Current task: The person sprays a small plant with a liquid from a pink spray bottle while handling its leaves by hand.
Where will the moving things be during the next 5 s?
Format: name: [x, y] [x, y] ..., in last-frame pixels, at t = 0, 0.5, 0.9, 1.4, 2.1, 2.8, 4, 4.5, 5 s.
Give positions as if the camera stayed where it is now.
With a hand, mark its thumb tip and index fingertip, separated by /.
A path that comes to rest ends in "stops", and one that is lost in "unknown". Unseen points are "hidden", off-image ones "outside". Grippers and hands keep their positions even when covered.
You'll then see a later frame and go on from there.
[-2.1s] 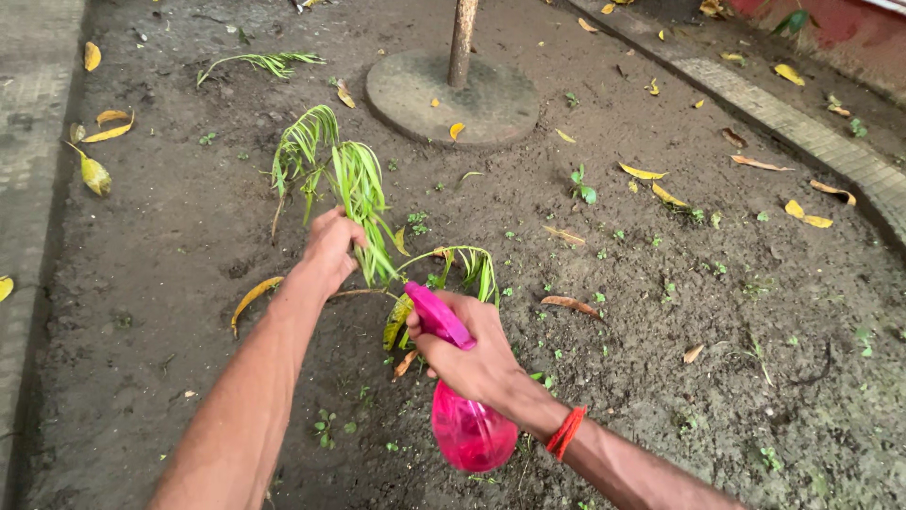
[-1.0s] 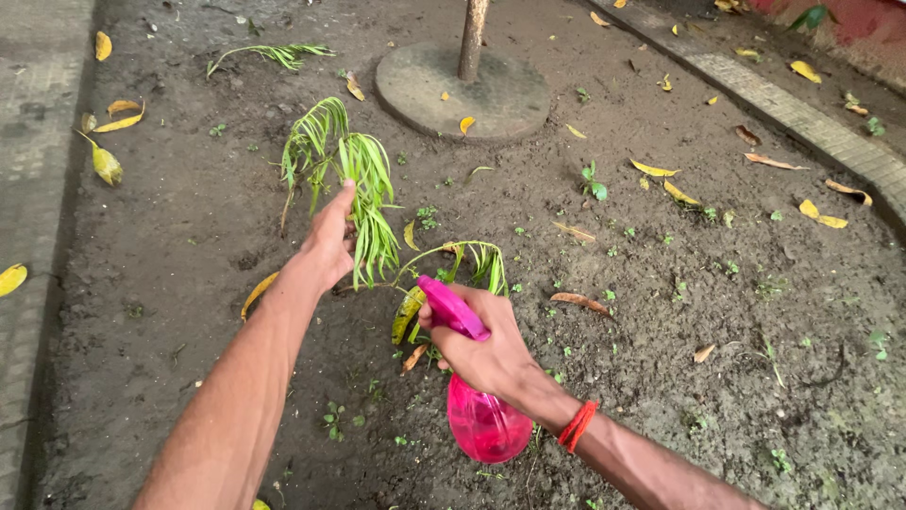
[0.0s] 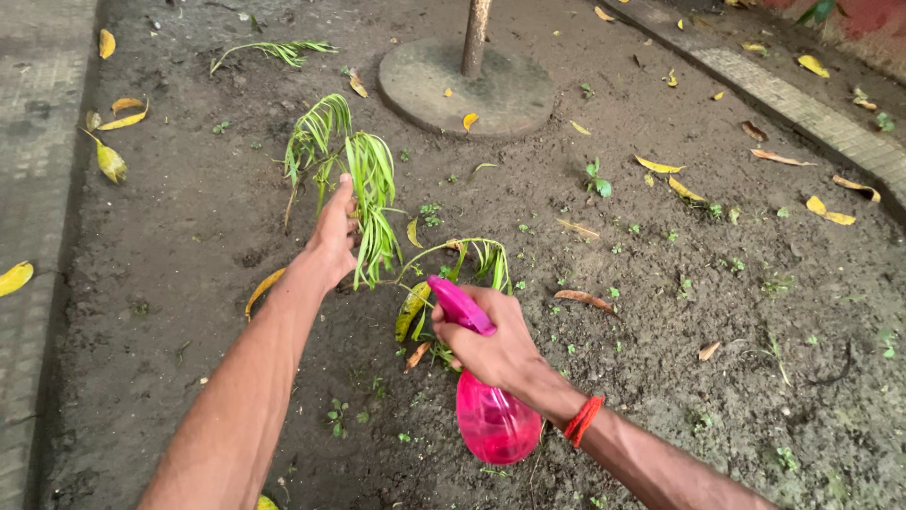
pink spray bottle: [488, 390] [486, 389] [487, 387] [485, 376] [494, 367] [556, 405] outside outside [599, 507]
left hand: [345, 178]/[372, 201] [344, 181]/[356, 203] [351, 187]/[359, 205] [348, 192]/[360, 208] [361, 205]/[358, 184] [419, 299]/[417, 271] [482, 391]/[502, 335] [470, 382]/[483, 347] [446, 387]/[470, 334]
right hand: [446, 327]/[440, 327] [444, 327]/[438, 326] [446, 322]/[444, 322] [444, 309]/[442, 310] [459, 303]/[451, 303] [525, 345]/[510, 322] [552, 449]/[545, 450] [538, 445]/[532, 447] [543, 429]/[538, 437]

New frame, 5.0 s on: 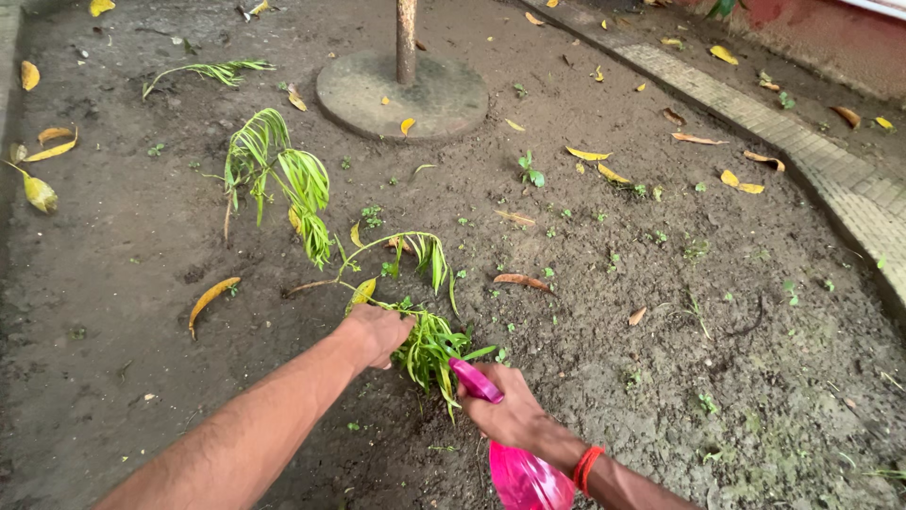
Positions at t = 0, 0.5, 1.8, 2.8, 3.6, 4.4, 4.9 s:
pink spray bottle: [521, 452] [529, 446] [503, 397] [515, 395] [512, 395] [485, 431] [470, 439]
left hand: [385, 367]/[407, 316] [379, 365]/[392, 330] [397, 357]/[402, 314] [369, 331]/[366, 294] [344, 335]/[340, 303] [359, 358]/[368, 330] [348, 359]/[351, 346]
right hand: [469, 390]/[466, 399] [481, 382]/[475, 385] [472, 342]/[461, 332] [480, 336]/[472, 333] [478, 337]/[470, 338] [438, 382]/[433, 382] [421, 385]/[413, 390]

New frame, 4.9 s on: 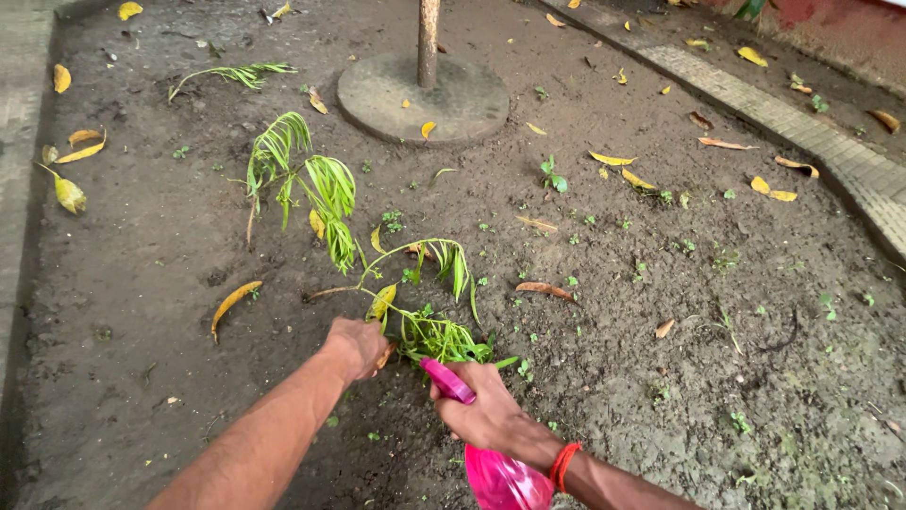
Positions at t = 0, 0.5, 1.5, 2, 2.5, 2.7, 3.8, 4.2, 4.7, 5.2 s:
pink spray bottle: [497, 455] [501, 450] [545, 462] [556, 465] [566, 472] [569, 473] [543, 475] [536, 479] [525, 459] [533, 460]
left hand: [369, 366]/[372, 353] [366, 371]/[369, 355] [431, 383]/[457, 321] [437, 374]/[455, 338] [456, 381]/[461, 328] [454, 378]/[458, 327] [434, 393]/[450, 319] [435, 386]/[446, 324] [477, 417]/[487, 320] [491, 382]/[501, 342]
right hand: [446, 398]/[438, 403] [454, 389]/[448, 395] [494, 402]/[487, 405] [501, 401]/[496, 406] [510, 409]/[499, 410] [514, 407]/[506, 405] [492, 430]/[479, 420] [482, 430]/[477, 429] [499, 424]/[497, 395] [502, 423]/[491, 398]

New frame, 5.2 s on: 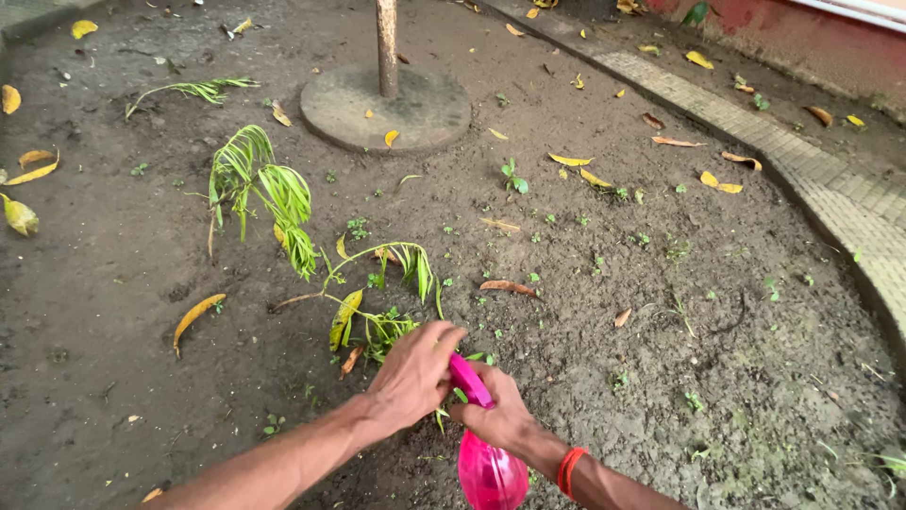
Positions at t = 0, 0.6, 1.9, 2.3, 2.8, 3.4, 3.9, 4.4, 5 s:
pink spray bottle: [490, 446] [507, 452] [509, 460] [496, 453] [491, 432] [474, 395] [473, 377] [496, 368] [498, 361]
left hand: [448, 374]/[456, 335] [460, 375]/[464, 375] [375, 366]/[380, 333] [380, 369]/[398, 324] [370, 353]/[381, 310] [332, 298]/[331, 266] [317, 314]/[314, 276] [328, 314]/[327, 279] [320, 316]/[314, 278]
right hand: [459, 413]/[449, 389] [472, 432]/[465, 424] [461, 407]/[457, 403] [446, 398]/[442, 402] [440, 381]/[432, 376] [420, 342]/[417, 341] [436, 319]/[433, 319] [459, 309]/[462, 309] [464, 322]/[453, 314]

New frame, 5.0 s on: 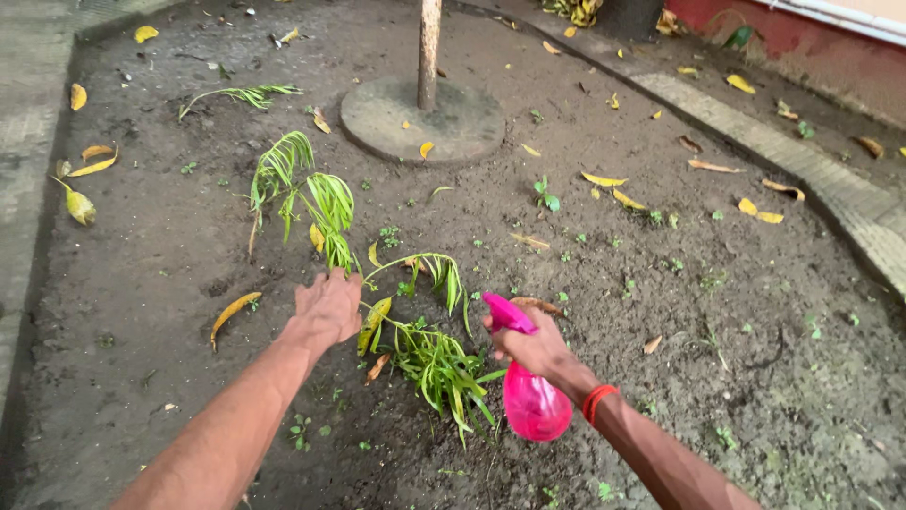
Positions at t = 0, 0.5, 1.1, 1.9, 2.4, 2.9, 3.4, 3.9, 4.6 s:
pink spray bottle: [531, 378] [483, 358] [484, 329] [407, 317] [361, 329] [328, 317] [298, 304] [299, 298] [323, 321]
left hand: [356, 320]/[353, 282] [298, 306]/[281, 265] [244, 257]/[243, 216] [286, 253]/[295, 188] [264, 248]/[293, 205] [267, 250]/[296, 217] [227, 243]/[239, 218] [260, 187]/[282, 167] [286, 195]/[319, 168]
right hand: [499, 337]/[488, 328] [448, 305]/[445, 304] [440, 284]/[439, 282] [357, 261]/[354, 264] [319, 283]/[315, 274] [298, 281]/[288, 267] [243, 247]/[242, 243] [270, 235]/[275, 238] [317, 263]/[315, 256]

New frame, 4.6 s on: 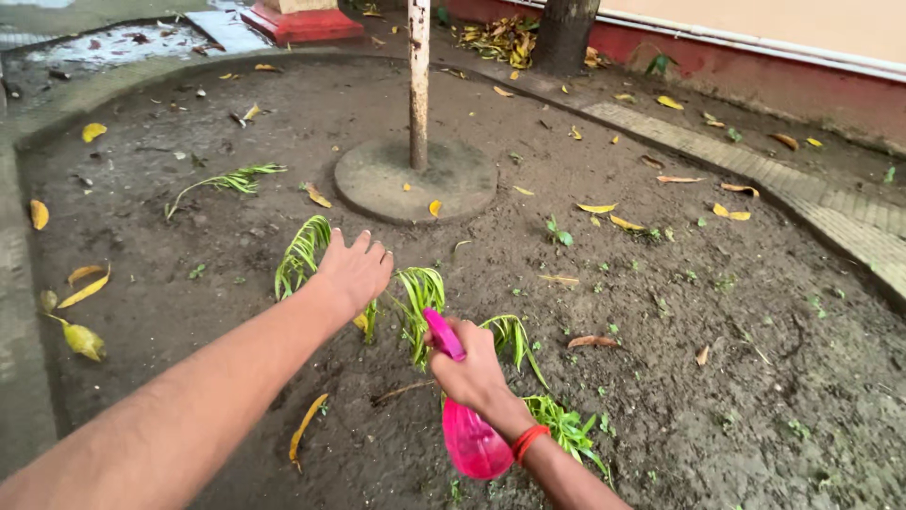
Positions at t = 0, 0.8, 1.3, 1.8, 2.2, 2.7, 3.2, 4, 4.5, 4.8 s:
pink spray bottle: [471, 409] [447, 442] [436, 424] [436, 430] [444, 455] [475, 470] [481, 465] [481, 465] [477, 474] [456, 450]
left hand: [362, 285]/[388, 248] [389, 351]/[342, 278] [393, 328]/[385, 317] [391, 324]/[381, 315] [382, 328]/[369, 296] [406, 344]/[413, 338] [395, 386]/[440, 339] [416, 337]/[404, 327] [412, 349]/[407, 322] [417, 331]/[400, 307]
right hand: [443, 351]/[432, 343] [404, 383]/[405, 380] [385, 354]/[390, 359] [382, 364]/[380, 359] [401, 392]/[399, 379] [435, 404]/[433, 392] [442, 403]/[436, 395] [445, 408]/[444, 403] [437, 410]/[436, 409] [418, 390]/[415, 379]

